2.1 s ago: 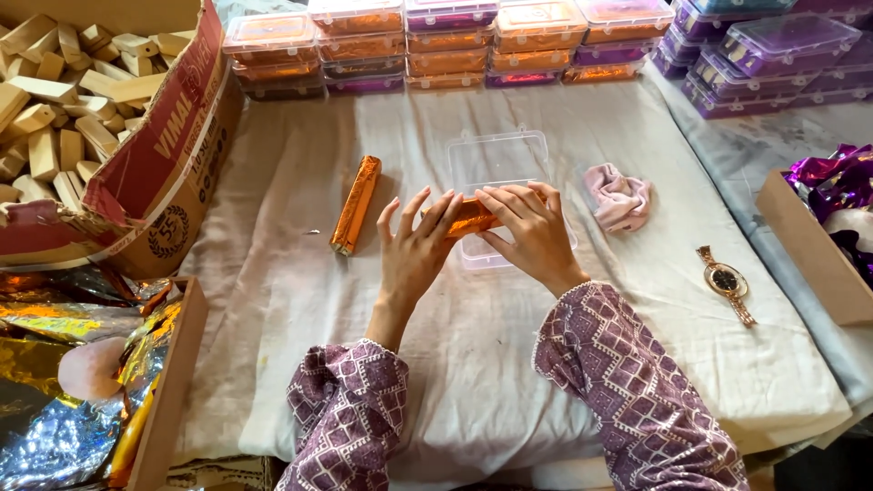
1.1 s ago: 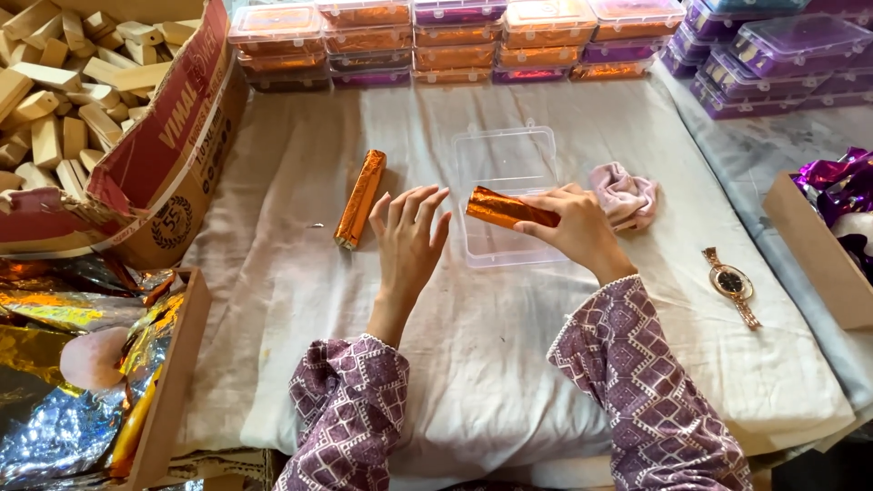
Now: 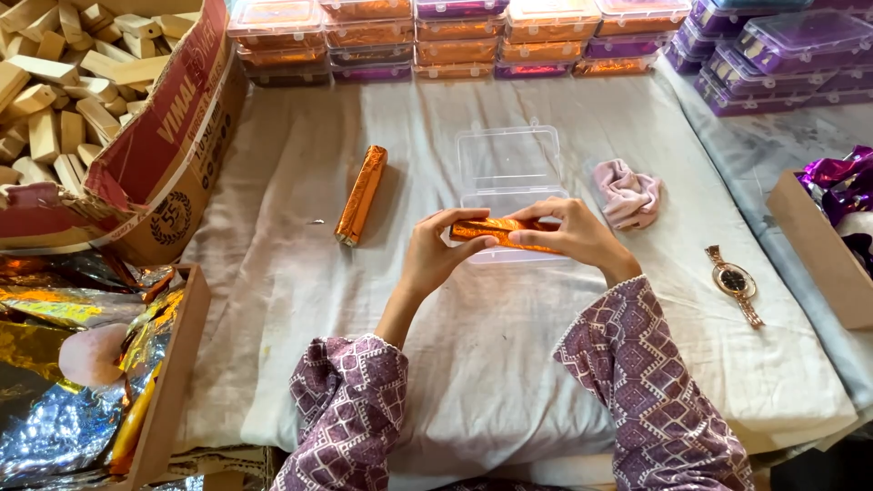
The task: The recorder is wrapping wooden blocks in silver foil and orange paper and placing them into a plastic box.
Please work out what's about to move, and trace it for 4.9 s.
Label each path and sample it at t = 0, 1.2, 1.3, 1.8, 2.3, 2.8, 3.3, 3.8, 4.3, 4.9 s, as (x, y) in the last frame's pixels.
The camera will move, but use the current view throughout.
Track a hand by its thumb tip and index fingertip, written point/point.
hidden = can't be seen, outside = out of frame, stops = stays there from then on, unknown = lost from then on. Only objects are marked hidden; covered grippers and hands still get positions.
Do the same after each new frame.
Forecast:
left hand: (491, 242)/(486, 213) (492, 241)/(485, 230) (491, 243)/(483, 234) (489, 246)/(479, 239) (488, 246)/(480, 238) (498, 265)/(491, 233) (493, 263)/(486, 233) (492, 258)/(482, 231) (491, 260)/(482, 230) (471, 227)/(460, 226)
right hand: (515, 238)/(511, 222) (518, 226)/(523, 232) (518, 227)/(521, 234) (517, 229)/(522, 232) (514, 230)/(527, 236) (520, 224)/(528, 225) (542, 228)/(536, 219) (546, 236)/(535, 218) (546, 219)/(531, 211) (520, 233)/(515, 230)

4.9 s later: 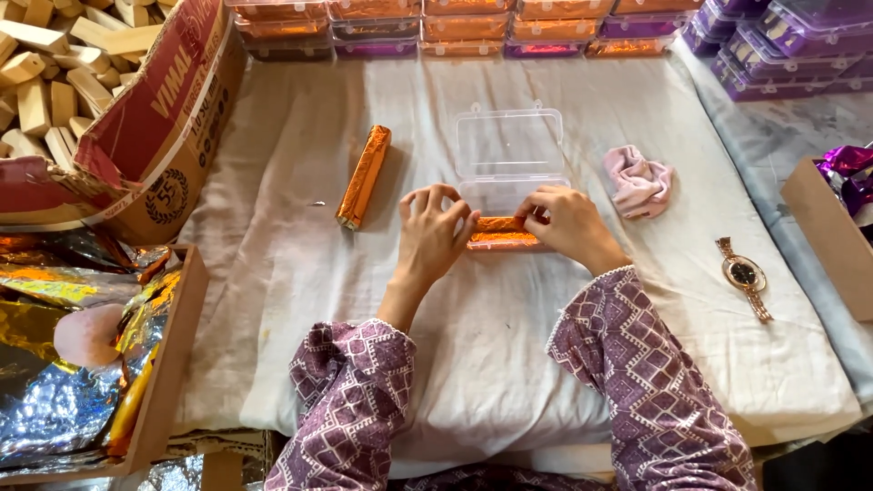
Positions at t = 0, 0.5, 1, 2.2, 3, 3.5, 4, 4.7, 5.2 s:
orange foil-wrapped block: (363, 176) (363, 176) (363, 176) (455, 165) (498, 189) (499, 191) (505, 189) (506, 207) (514, 208)
left hand: (477, 214)/(466, 213) (474, 216)/(466, 215) (475, 207)/(454, 178) (440, 190)/(412, 177) (459, 200)/(483, 208) (441, 182)/(483, 204) (424, 184)/(406, 180) (434, 192)/(417, 181) (482, 222)/(471, 201)
right hand: (527, 221)/(521, 218) (528, 220)/(522, 214) (395, 466)/(334, 394) (497, 199)/(502, 164) (501, 200)/(498, 179) (506, 203)/(503, 174) (515, 211)/(518, 173) (516, 218)/(510, 192) (559, 189)/(552, 181)

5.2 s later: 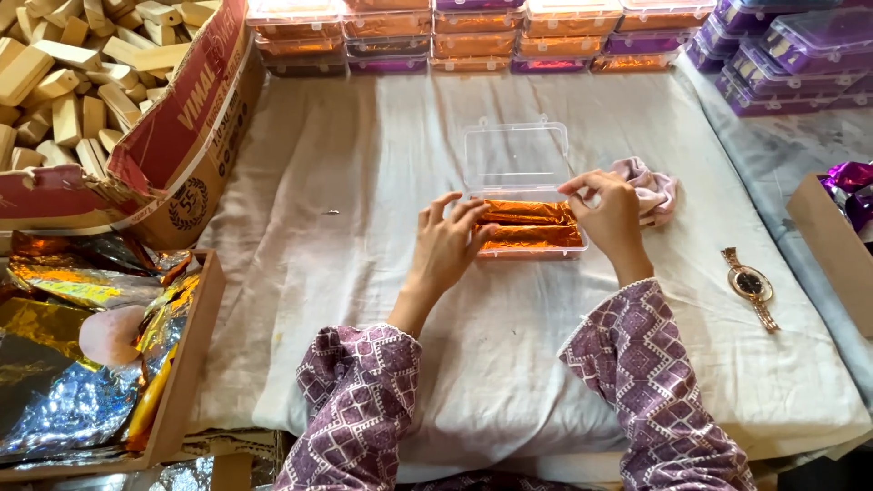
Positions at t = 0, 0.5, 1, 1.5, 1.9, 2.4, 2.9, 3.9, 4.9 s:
orange foil-wrapped block: (528, 236) (528, 236) (528, 236) (528, 236) (528, 236) (528, 236) (528, 236) (517, 225) (507, 227)
orange foil-wrapped block: (525, 213) (523, 210) (522, 210) (521, 213) (521, 213) (521, 213) (521, 213) (509, 202) (506, 200)
clear plastic box with hinged lid: (525, 225) (525, 225) (525, 225) (525, 225) (525, 224) (526, 222) (527, 222) (513, 212) (512, 208)
pink cloth: (648, 191) (648, 191) (648, 191) (648, 191) (648, 191) (648, 191) (648, 191) (648, 191) (563, 167)
left hand: (494, 226)/(484, 207) (505, 237)/(486, 205) (501, 232)/(484, 207) (471, 211)/(462, 197) (463, 209)/(444, 180) (447, 201)/(441, 184) (472, 214)/(451, 190) (468, 206)/(445, 186) (499, 251)/(493, 204)
right hand: (570, 196)/(563, 188) (566, 212)/(560, 200) (577, 201)/(563, 201) (576, 189)/(580, 167) (575, 195)/(583, 162) (598, 188)/(584, 184) (577, 195)/(576, 186) (565, 187)/(565, 167) (579, 185)/(572, 177)

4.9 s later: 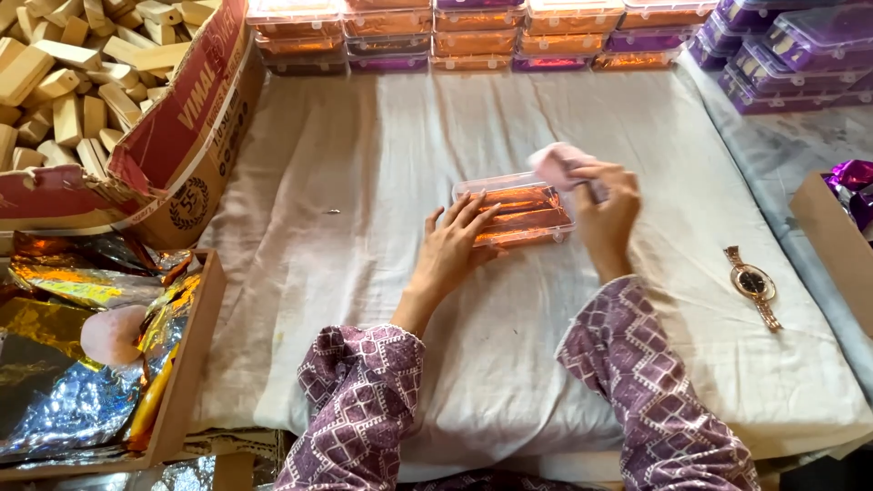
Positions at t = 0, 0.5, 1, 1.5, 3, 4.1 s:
pink cloth: (565, 168) (507, 201) (542, 189) (485, 210) (518, 200) (512, 201)
left hand: (500, 252)/(494, 205) (497, 248)/(488, 210) (505, 253)/(460, 183) (499, 247)/(452, 184) (500, 245)/(444, 182) (498, 249)/(452, 186)
right hand: (581, 186)/(574, 178) (513, 216)/(507, 206) (554, 200)/(549, 189) (500, 222)/(496, 210) (506, 216)/(509, 200) (503, 212)/(507, 190)

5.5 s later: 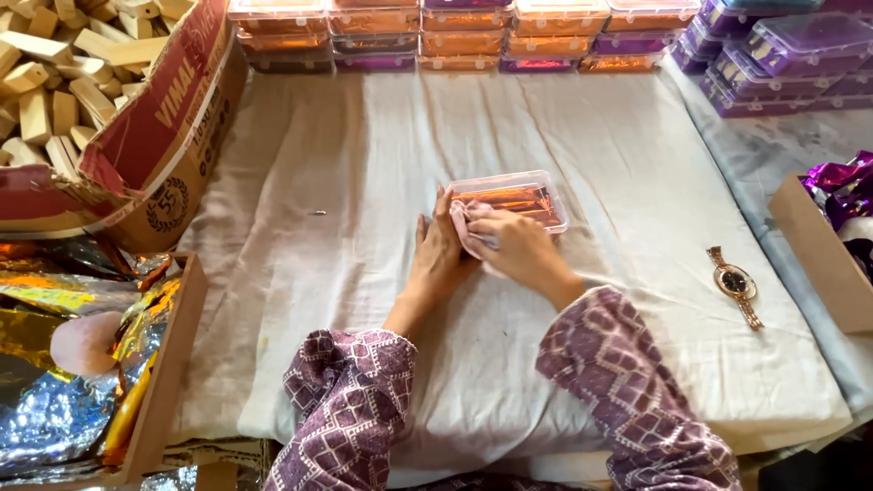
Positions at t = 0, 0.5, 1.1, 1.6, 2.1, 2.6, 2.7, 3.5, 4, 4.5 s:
pink cloth: (472, 226) (474, 218) (479, 209) (520, 187) (526, 184) (472, 216) (506, 194) (505, 196) (478, 238) (509, 197)
right hand: (471, 242)/(470, 226) (469, 231)/(466, 213) (471, 232)/(466, 202) (507, 209)/(516, 181) (515, 191)/(519, 168) (477, 232)/(480, 202) (503, 219)/(509, 190) (516, 201)/(524, 176) (491, 248)/(484, 224) (473, 219)/(475, 181)

